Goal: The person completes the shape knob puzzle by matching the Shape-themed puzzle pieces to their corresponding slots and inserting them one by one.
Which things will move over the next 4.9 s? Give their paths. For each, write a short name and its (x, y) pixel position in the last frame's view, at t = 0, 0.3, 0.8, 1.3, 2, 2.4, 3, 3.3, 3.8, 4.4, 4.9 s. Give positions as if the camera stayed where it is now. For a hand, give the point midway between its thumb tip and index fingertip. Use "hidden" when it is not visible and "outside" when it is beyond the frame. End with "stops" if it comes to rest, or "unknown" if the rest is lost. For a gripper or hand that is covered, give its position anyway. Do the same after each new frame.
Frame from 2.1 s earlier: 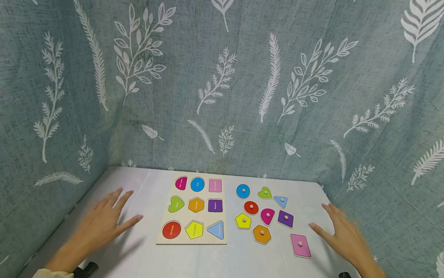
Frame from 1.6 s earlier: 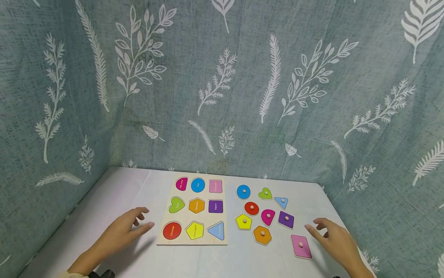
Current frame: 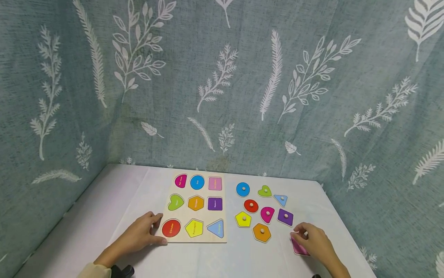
magenta semicircle puzzle piece: (267, 214) (267, 214) (267, 214) (267, 214) (267, 214) (266, 214) (265, 215) (265, 214) (263, 209) (252, 203) (239, 200)
right hand: (286, 232) (278, 224) (270, 219) (267, 220) (263, 218) (262, 216) (262, 214) (262, 213) (259, 208) (248, 204) (234, 199)

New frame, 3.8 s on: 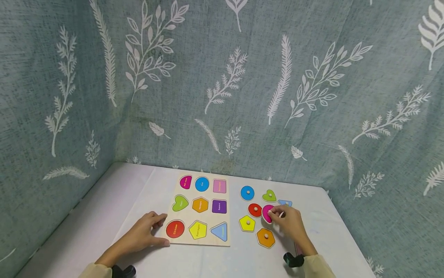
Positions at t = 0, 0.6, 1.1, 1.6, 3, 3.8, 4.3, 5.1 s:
magenta semicircle puzzle piece: (268, 213) (257, 207) (245, 203) (229, 198) (194, 190) (184, 184) stops
right hand: (264, 212) (253, 207) (239, 202) (224, 197) (189, 189) (180, 185) stops

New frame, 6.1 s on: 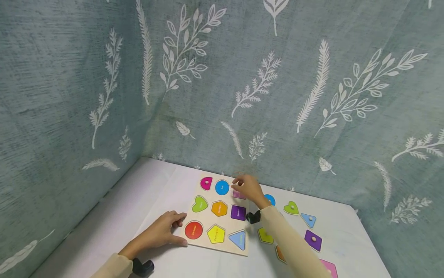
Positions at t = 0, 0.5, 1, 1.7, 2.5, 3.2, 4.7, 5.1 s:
blue oval puzzle piece: (270, 200) (270, 200) (270, 200) (270, 200) (268, 202) (268, 202) (263, 197) (255, 194)
right hand: (227, 185) (252, 197) (270, 208) (270, 204) (264, 201) (264, 200) (257, 196) (250, 194)

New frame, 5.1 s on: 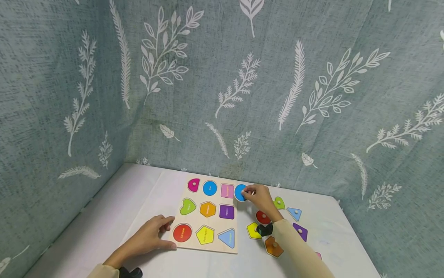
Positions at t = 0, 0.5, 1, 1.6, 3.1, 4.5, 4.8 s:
blue oval puzzle piece: (241, 192) (229, 189) (218, 190) (210, 190) stops
right hand: (237, 192) (224, 190) (214, 190) (207, 190) (210, 188) (263, 224) (277, 236)

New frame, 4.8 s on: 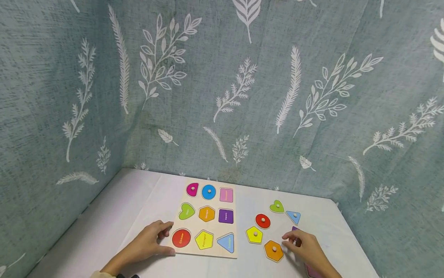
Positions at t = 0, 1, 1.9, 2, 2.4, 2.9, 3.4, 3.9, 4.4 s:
pink rectangle puzzle piece: (312, 271) (313, 266) (304, 250) (304, 250) (297, 245) (289, 238) (282, 233) (274, 226) (266, 219)
right hand: (276, 240) (307, 262) (299, 248) (299, 248) (292, 244) (283, 236) (276, 230) (268, 224) (260, 218)

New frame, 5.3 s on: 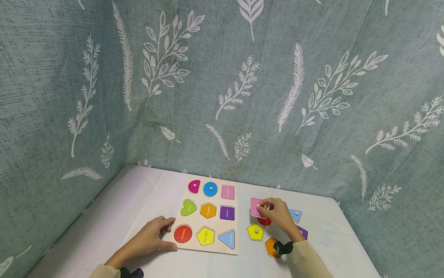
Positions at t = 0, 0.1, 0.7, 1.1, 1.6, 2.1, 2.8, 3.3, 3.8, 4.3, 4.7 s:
pink rectangle puzzle piece: (258, 207) (257, 206) (251, 201) (245, 198) (235, 194) (228, 192) stops
right hand: (252, 207) (251, 206) (245, 199) (240, 197) (229, 193) (224, 192) (222, 192) (223, 192) (234, 191) (245, 194) (260, 198)

